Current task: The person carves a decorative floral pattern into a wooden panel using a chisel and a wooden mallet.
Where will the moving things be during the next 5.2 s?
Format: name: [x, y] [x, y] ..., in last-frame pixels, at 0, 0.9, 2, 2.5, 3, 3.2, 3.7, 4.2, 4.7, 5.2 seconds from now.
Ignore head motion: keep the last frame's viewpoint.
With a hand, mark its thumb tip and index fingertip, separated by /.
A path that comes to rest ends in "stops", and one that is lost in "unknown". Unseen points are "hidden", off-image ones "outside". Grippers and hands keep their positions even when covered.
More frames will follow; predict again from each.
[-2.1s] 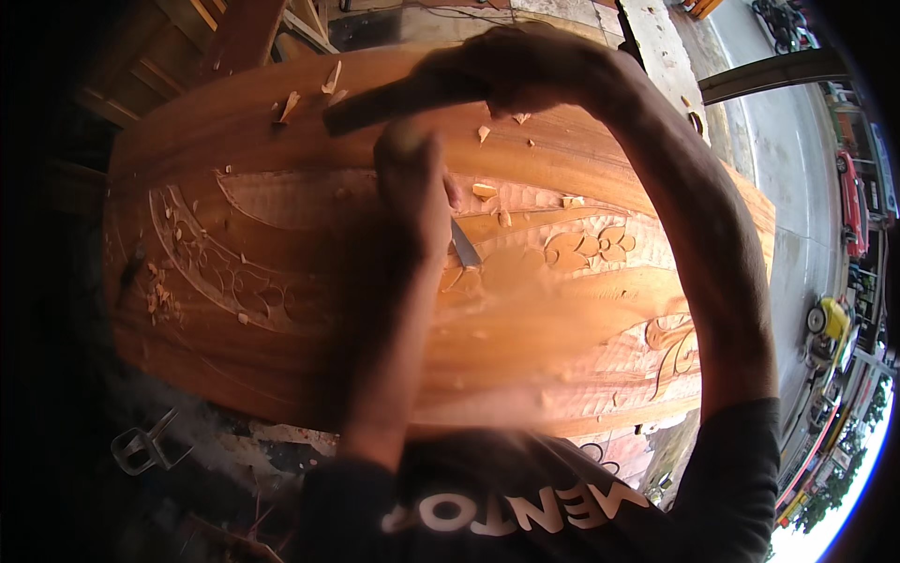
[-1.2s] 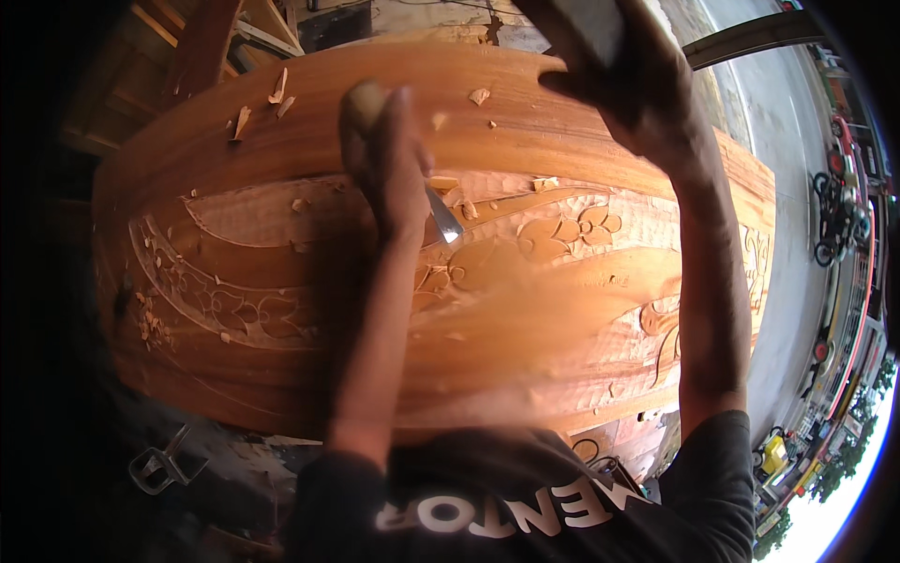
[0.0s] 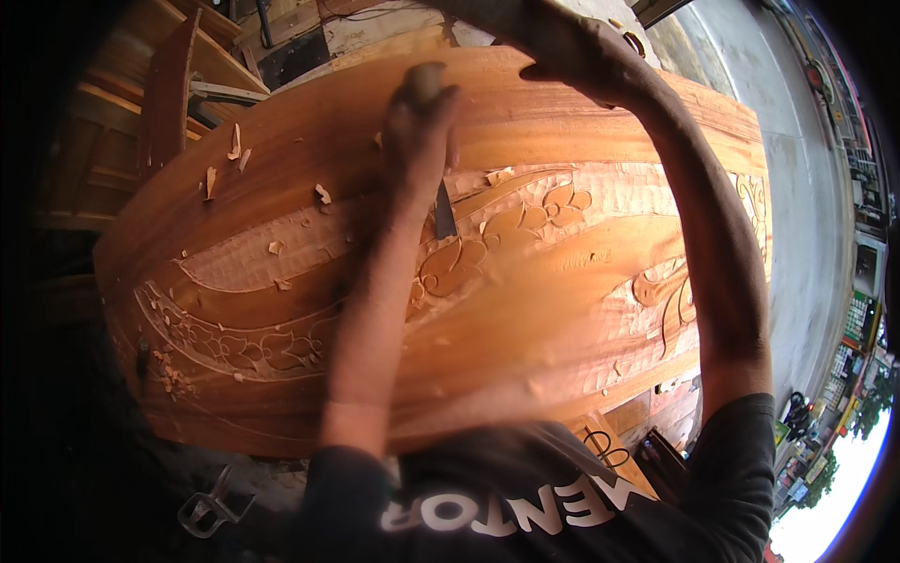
wooden-handled chisel: [435, 155] [409, 166] [375, 187] [387, 181] [368, 206] [361, 196] [364, 219] [310, 338] [316, 231] [326, 226]
dark wooden block mallet: [492, 14] [453, 20] [417, 31] [397, 18] [347, 71] [391, 27] [311, 127] [449, 140] [596, 135] [297, 118]
left hand: [459, 93]/[450, 79] [419, 93]/[414, 93] [369, 115]/[367, 116] [391, 113]/[380, 101] [354, 135]/[353, 142] [344, 132]/[341, 137] [344, 153]/[336, 152] [269, 301]/[277, 263] [268, 168]/[285, 156] [293, 160]/[309, 151]
right hand: [533, 77]/[510, 9] [488, 76]/outside [470, 95]/[433, 21] [450, 66]/[390, 2] [443, 95]/[369, 33] [397, 67]/outside [397, 83]/[298, 57] [494, 223]/[483, 128] [548, 258]/[597, 167] [374, 86]/[301, 60]

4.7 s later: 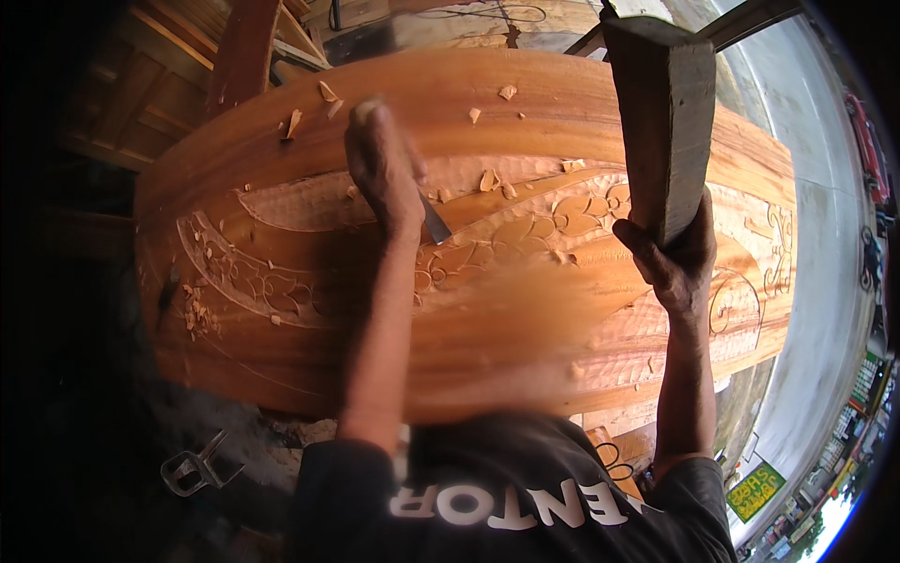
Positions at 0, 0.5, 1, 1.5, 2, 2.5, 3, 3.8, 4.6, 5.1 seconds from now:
wooden-handled chisel: [404, 179] [416, 177] [427, 171] [421, 165] [432, 163] [384, 180] [418, 165] [476, 169] [498, 189] [492, 192]
dark wooden block mallet: [664, 134] [406, 75] [442, 1] outside [438, 12] [474, 13] outside [655, 66] [609, 156] [616, 134]
left hand: [375, 109]/[386, 107] [398, 110]/[410, 107] [411, 113]/[424, 115] [395, 111]/[406, 108] [417, 104]/[429, 106] [353, 122]/[370, 120] [410, 103]/[425, 107] [519, 121]/[521, 123] [549, 171]/[549, 167] [540, 165]/[545, 164]
right hand: [618, 229]/[661, 162] [482, 64]/[421, 27] [486, 66]/[444, 14] [454, 23]/outside [490, 79]/[453, 19] [462, 62]/outside outside [616, 86]/[644, 33] [603, 213]/[635, 162] [611, 200]/[639, 146]

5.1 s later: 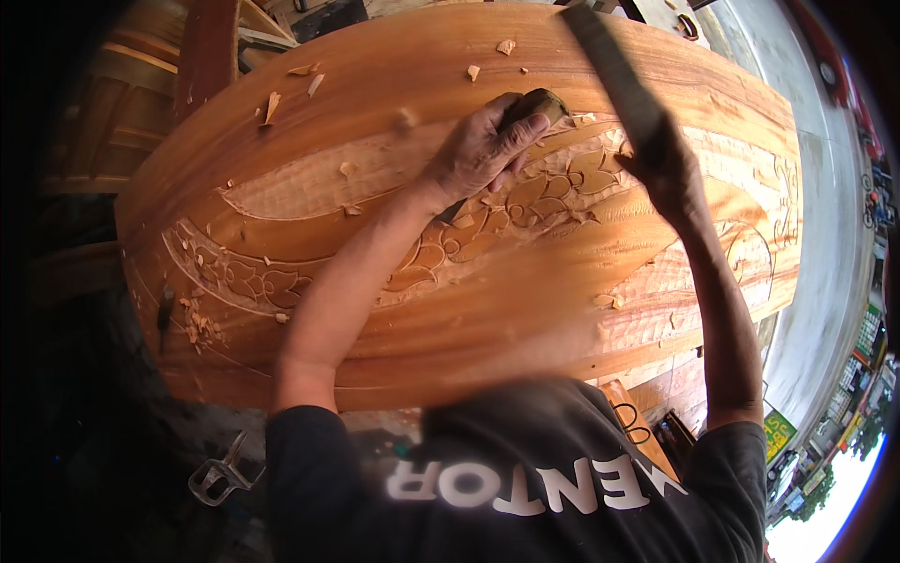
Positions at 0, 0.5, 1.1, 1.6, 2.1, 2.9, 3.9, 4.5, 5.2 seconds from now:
wooden-handled chisel: [495, 155] [436, 147] [413, 152] [414, 161] [356, 199] [331, 266] [314, 271] [314, 271] [320, 264]
dark wooden block mallet: [619, 84] [640, 27] outside [445, 52] [587, 100] [696, 250] [715, 250] [719, 260] [699, 249]
left hand: [548, 122]/[547, 120] [459, 86]/[465, 97] [411, 90]/[424, 106] [426, 93]/[440, 103] [362, 168]/[401, 124] [371, 259]/[322, 221] [476, 181]/[477, 167] [499, 167]/[493, 159] [468, 154]/[455, 140]
right hand: [620, 153]/[644, 96] [580, 66]/[605, 14] [529, 40]/outside [520, 80]/[491, 13] [595, 186]/[616, 114] [650, 285]/[684, 283] [669, 280]/[689, 274] [671, 280]/[692, 281] [657, 276]/[689, 281]

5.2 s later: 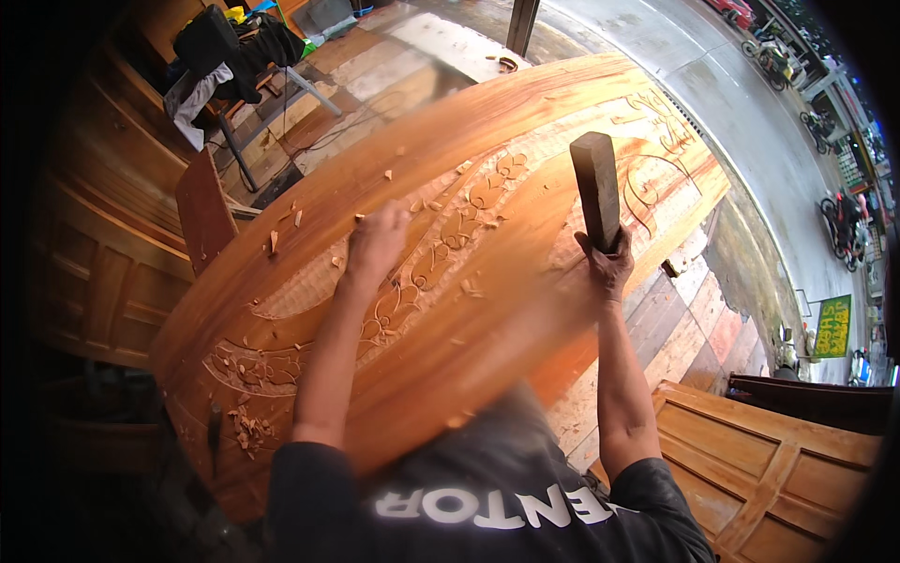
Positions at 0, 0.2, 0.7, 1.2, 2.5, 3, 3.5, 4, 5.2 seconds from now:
wooden-handled chisel: [337, 328] [338, 326] [503, 286] [497, 247] [446, 338] [467, 297] [462, 299] [458, 292] [461, 289]
dark wooden block mallet: [598, 194] [602, 196] [616, 202] [661, 226] [599, 232] [631, 319] [644, 349] [625, 333] [605, 342]
left hand: [407, 223]/[397, 221] [358, 285]/[338, 278] [545, 293]/[543, 270] [541, 258]/[534, 241] [500, 335]/[482, 308] [526, 294]/[518, 291] [506, 307]/[501, 301] [506, 296]/[496, 299] [510, 296]/[500, 299]
right hand: [582, 234]/[611, 223] [580, 237]/[608, 225] [584, 248]/[612, 233] [619, 276]/[642, 261] [572, 293]/[586, 271] [574, 371]/[587, 355] [584, 379]/[607, 352] [570, 363]/[583, 352] [541, 364]/[547, 358]

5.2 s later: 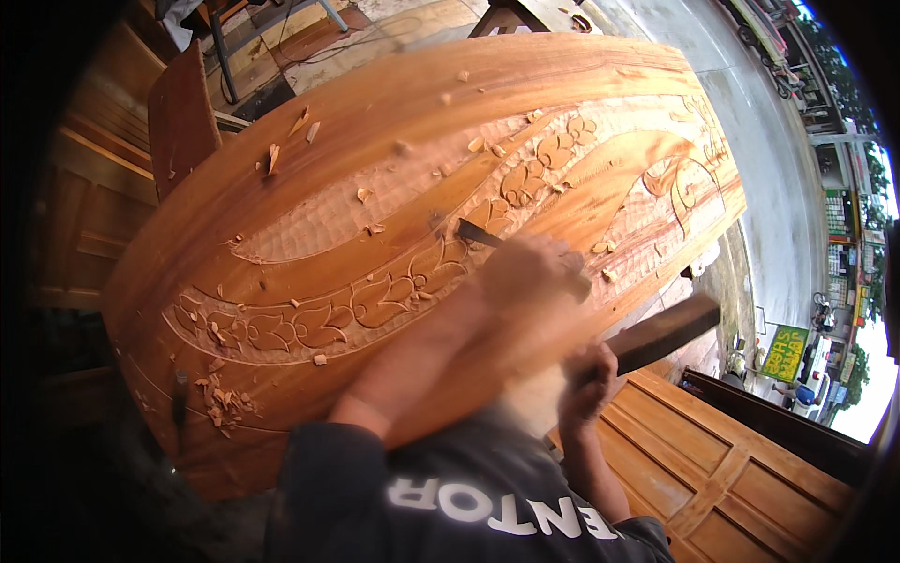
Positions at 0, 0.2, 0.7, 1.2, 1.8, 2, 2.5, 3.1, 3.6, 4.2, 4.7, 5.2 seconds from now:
wooden-handled chisel: [520, 256] [514, 259] [513, 260] [498, 261] [512, 266] [514, 272] [507, 270] [500, 275] stops
dark wooden block mallet: [650, 338] [608, 307] [604, 326] [589, 322] [650, 353] [682, 367] [578, 321] [671, 357] [635, 367] [597, 328] [566, 318] [641, 367]
left hand: [574, 275]/[565, 277] [569, 277]/[558, 280] [563, 287]/[553, 283] [545, 291]/[534, 286] [567, 291]/[555, 290] [569, 294]/[556, 290] [563, 297]/[553, 294] [554, 303]/[538, 301] [544, 303]/[535, 300] [542, 300]/[529, 298] [537, 302]/[527, 298] [543, 297]/[540, 295]
right hand: [585, 349]/[585, 341] [559, 347]/[573, 335] [544, 356]/[562, 341] [528, 364]/[547, 344] [587, 384]/[591, 376] [628, 378]/[634, 362] [525, 365]/[542, 343] [623, 374]/[618, 363] [572, 379]/[571, 372] [535, 373]/[556, 355] [505, 371]/[534, 351] [573, 394]/[577, 391]

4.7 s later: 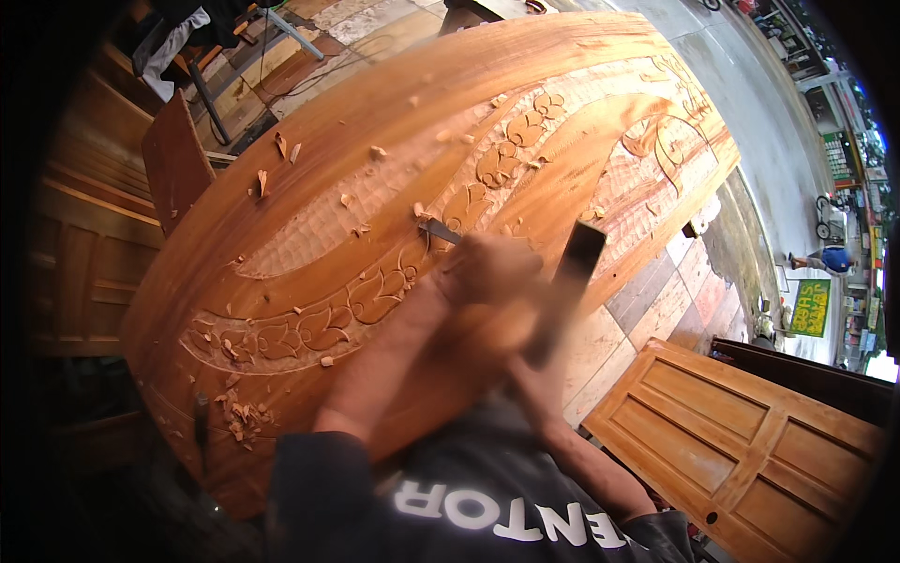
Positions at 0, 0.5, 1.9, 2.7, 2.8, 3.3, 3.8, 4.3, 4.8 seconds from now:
wooden-handled chisel: [481, 253] [485, 252] [498, 245] [491, 231] [492, 230] [506, 232] [507, 229] [499, 251] [512, 227]
dark wooden block mallet: [565, 291] [648, 329] [668, 338] [573, 273] [603, 290] [643, 308] [589, 293] [601, 292] [579, 280]
left hand: [530, 277]/[518, 275] [535, 271]/[531, 269] [550, 263]/[533, 257] [542, 245]/[531, 244] [540, 244]/[528, 242] [561, 244]/[547, 244] [557, 241]/[542, 239] [558, 257]/[541, 259] [559, 243]/[541, 236]
right hand: [511, 354]/[539, 330] [582, 367]/[587, 364] [591, 354]/[599, 344] [522, 327]/[554, 308] [531, 337]/[563, 317] [585, 348]/[594, 342] [535, 330]/[560, 317] [534, 343]/[568, 322] [523, 331]/[553, 306]

